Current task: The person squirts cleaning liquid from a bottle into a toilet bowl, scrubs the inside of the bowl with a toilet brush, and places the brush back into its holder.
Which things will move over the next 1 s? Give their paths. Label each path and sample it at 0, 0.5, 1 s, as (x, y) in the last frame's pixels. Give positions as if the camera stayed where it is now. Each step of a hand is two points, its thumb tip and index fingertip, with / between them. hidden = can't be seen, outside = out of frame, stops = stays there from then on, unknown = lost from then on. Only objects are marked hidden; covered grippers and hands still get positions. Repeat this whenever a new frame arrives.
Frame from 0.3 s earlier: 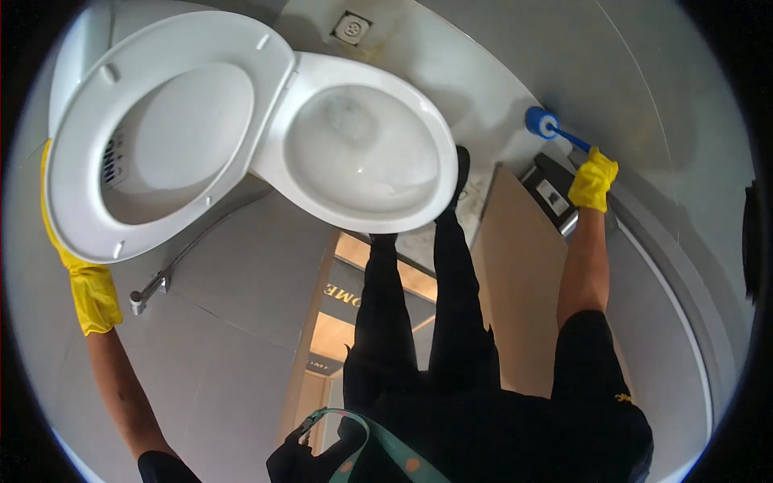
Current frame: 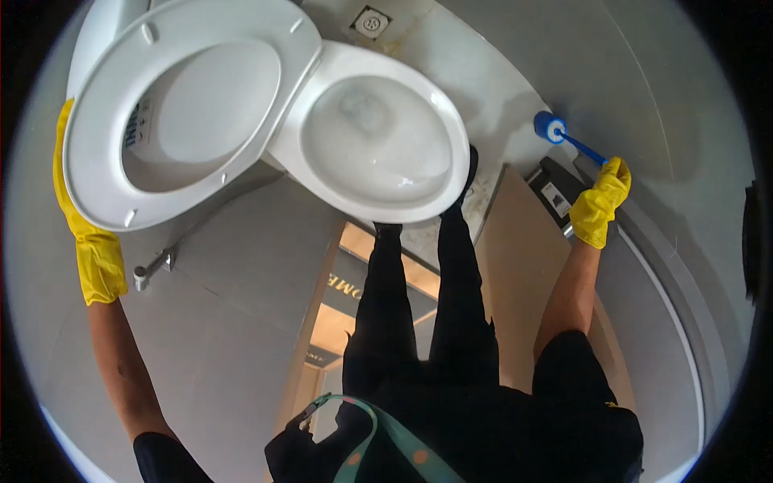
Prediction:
blue toilet brush: (580, 146) (566, 183) (566, 183)
right hand: (614, 159)/(616, 159) (402, 184)/(375, 138) (445, 172)/(377, 148)

